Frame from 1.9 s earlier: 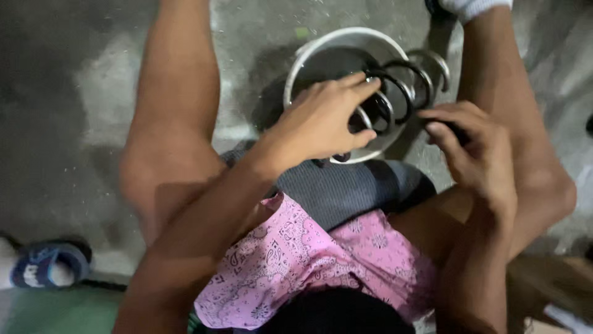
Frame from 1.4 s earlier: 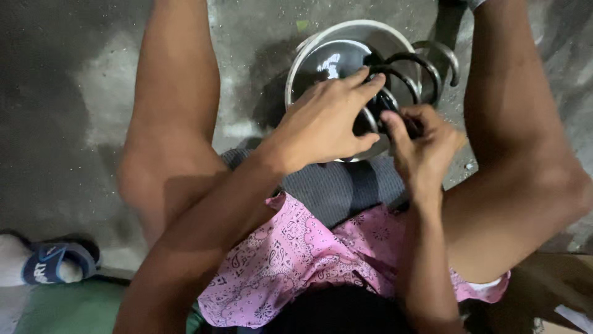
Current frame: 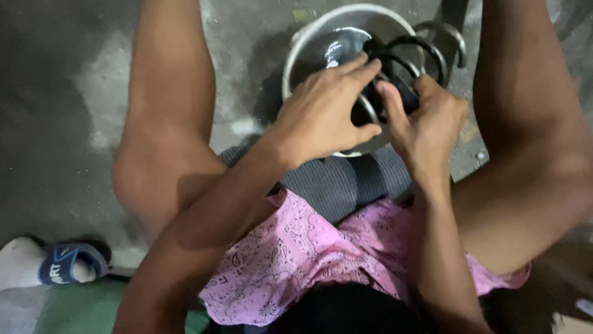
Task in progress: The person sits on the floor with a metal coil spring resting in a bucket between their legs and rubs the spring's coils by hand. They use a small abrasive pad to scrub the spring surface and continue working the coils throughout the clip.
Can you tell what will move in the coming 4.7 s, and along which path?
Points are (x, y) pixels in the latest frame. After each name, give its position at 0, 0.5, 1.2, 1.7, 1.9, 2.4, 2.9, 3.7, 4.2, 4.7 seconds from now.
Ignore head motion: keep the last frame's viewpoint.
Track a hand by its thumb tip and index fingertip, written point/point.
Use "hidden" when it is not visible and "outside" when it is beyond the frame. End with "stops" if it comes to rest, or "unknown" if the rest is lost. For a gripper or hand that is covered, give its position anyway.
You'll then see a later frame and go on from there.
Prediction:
small black abrasive pad: (404, 96) (412, 106) (409, 104) (402, 98) (424, 118) (417, 114) (417, 121) (418, 128) (411, 124) (412, 133)
left hand: (373, 131)/(374, 59) (372, 137)/(370, 67) (373, 142)/(372, 67) (376, 148)/(372, 69) (375, 152)/(371, 66) (373, 145)/(371, 65) (369, 142)/(372, 60) (372, 132)/(378, 62) (381, 133)/(384, 64) (385, 133)/(389, 62)
right hand: (384, 91)/(410, 107) (385, 104)/(405, 114) (381, 96)/(405, 113) (381, 89)/(408, 110) (392, 110)/(411, 113) (385, 107)/(407, 115) (389, 120)/(397, 107) (400, 125)/(408, 113) (394, 110)/(407, 114) (403, 113)/(408, 111)

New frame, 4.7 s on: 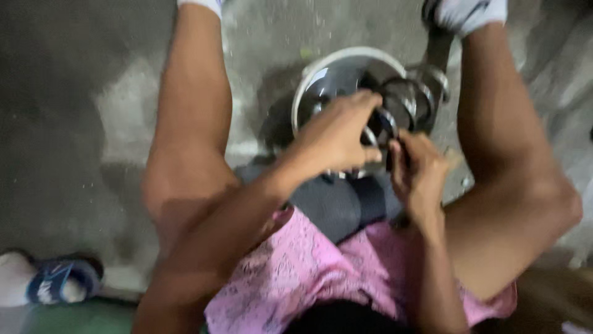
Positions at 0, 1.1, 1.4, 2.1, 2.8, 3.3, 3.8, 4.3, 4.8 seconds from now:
metal coil spring: (380, 122) (364, 127) (364, 127) (375, 123) (379, 118) (374, 114) stops
small black abrasive pad: (402, 154) hidden hidden (418, 132) (420, 135) (426, 128) (428, 132) (420, 132) (422, 140)
left hand: (379, 154)/(380, 94) (339, 61)/(322, 36) (369, 52)/(351, 31) (372, 99)/(364, 90) (378, 130)/(367, 87) (360, 108)/(365, 91) (364, 115)/(370, 96) (366, 110)/(371, 93) (366, 110)/(374, 94)
right hand: (394, 137)/(398, 135) (332, 95)/(324, 89) (327, 90)/(329, 88) (407, 131)/(411, 112) (393, 125)/(401, 124) (393, 127)/(409, 125) (406, 130)/(416, 129) (397, 132)/(408, 120) (400, 139)/(406, 136)

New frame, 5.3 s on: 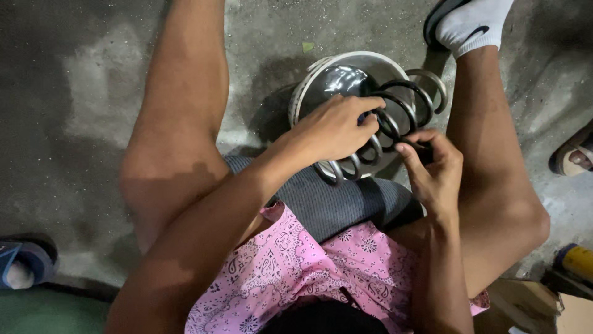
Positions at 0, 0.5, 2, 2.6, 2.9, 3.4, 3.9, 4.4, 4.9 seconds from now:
small black abrasive pad: (421, 148) (427, 153) (415, 132) (418, 148) (420, 149) (419, 149) (418, 136) (430, 145) (468, 116)
right hand: (398, 146)/(410, 142) (400, 150)/(407, 146) (392, 129)/(405, 131) (392, 130)/(405, 135) (392, 131)/(407, 136) (391, 131)/(402, 134) (393, 132)/(406, 134) (403, 137)/(415, 138) (434, 106)/(450, 113)

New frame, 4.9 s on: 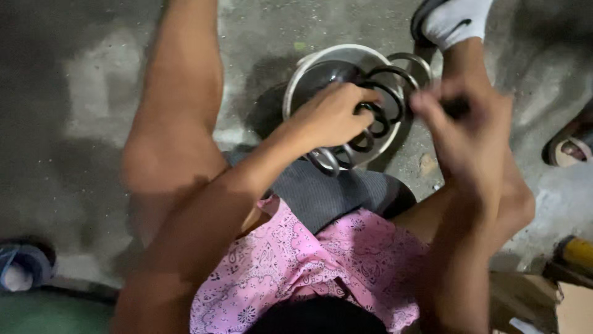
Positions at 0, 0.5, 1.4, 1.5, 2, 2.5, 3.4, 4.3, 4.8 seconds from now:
small black abrasive pad: (454, 108) (427, 133) (404, 146) (402, 134) (397, 123) (401, 132) (396, 129) (401, 144) (395, 139)
left hand: (369, 115)/(381, 101) (370, 115)/(379, 103) (361, 114)/(371, 104) (361, 109)/(371, 97) (362, 111)/(372, 102) (367, 114)/(378, 103) (369, 116)/(378, 104) (368, 116)/(381, 105) (359, 120)/(369, 110)
right hand: (421, 100)/(436, 106) (398, 130)/(408, 128) (381, 125)/(394, 128) (379, 124)/(391, 126) (375, 110)/(388, 117) (378, 116)/(392, 118) (380, 116)/(394, 120) (380, 121)/(391, 124) (373, 123)/(384, 127)

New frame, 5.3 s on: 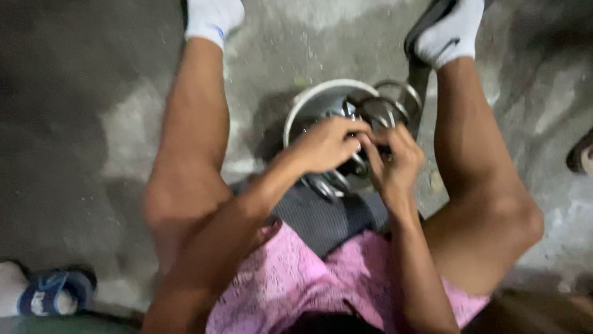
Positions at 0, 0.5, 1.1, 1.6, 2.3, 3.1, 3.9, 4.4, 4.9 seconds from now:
small black abrasive pad: (383, 151) (398, 164) (391, 161) (393, 161) (409, 163) hidden hidden hidden (381, 123)
left hand: (354, 143)/(364, 131) (355, 144)/(367, 133) (362, 146)/(371, 134) (352, 143)/(363, 135) (352, 141)/(366, 131) (322, 103)/(325, 96) (312, 101)/(324, 99) (385, 133)/(396, 132) (379, 135)/(394, 112)
right hand: (368, 145)/(380, 148) (369, 144)/(380, 145) (371, 147)/(384, 151) (369, 145)/(380, 148) (389, 153)/(393, 156) (428, 142)/(445, 118) (407, 147)/(411, 129) (400, 145)/(404, 128) (382, 143)/(382, 134)

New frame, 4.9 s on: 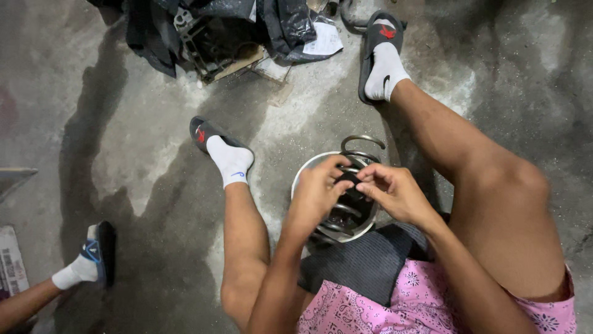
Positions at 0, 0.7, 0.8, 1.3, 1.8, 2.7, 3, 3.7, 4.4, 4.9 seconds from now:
small black abrasive pad: (348, 175) (354, 181) (356, 180) (359, 179) (367, 172) (378, 140) (373, 146) (385, 155) (384, 150) (394, 168)
left hand: (349, 184)/(348, 165) (340, 184)/(338, 173) (339, 188)/(338, 179) (357, 197)/(353, 183) (332, 173)/(329, 179) (367, 230)/(374, 198) (375, 230)/(381, 185) (327, 163)/(314, 169) (390, 222)/(391, 196) (337, 192)/(333, 179)
right hand: (362, 186)/(360, 180) (374, 170)/(368, 175) (378, 168)/(370, 181) (374, 172)/(371, 174) (376, 162)/(371, 164) (390, 143)/(386, 148) (385, 147)/(385, 150) (396, 147)/(389, 151) (393, 149)/(388, 153) (386, 157)/(382, 157)

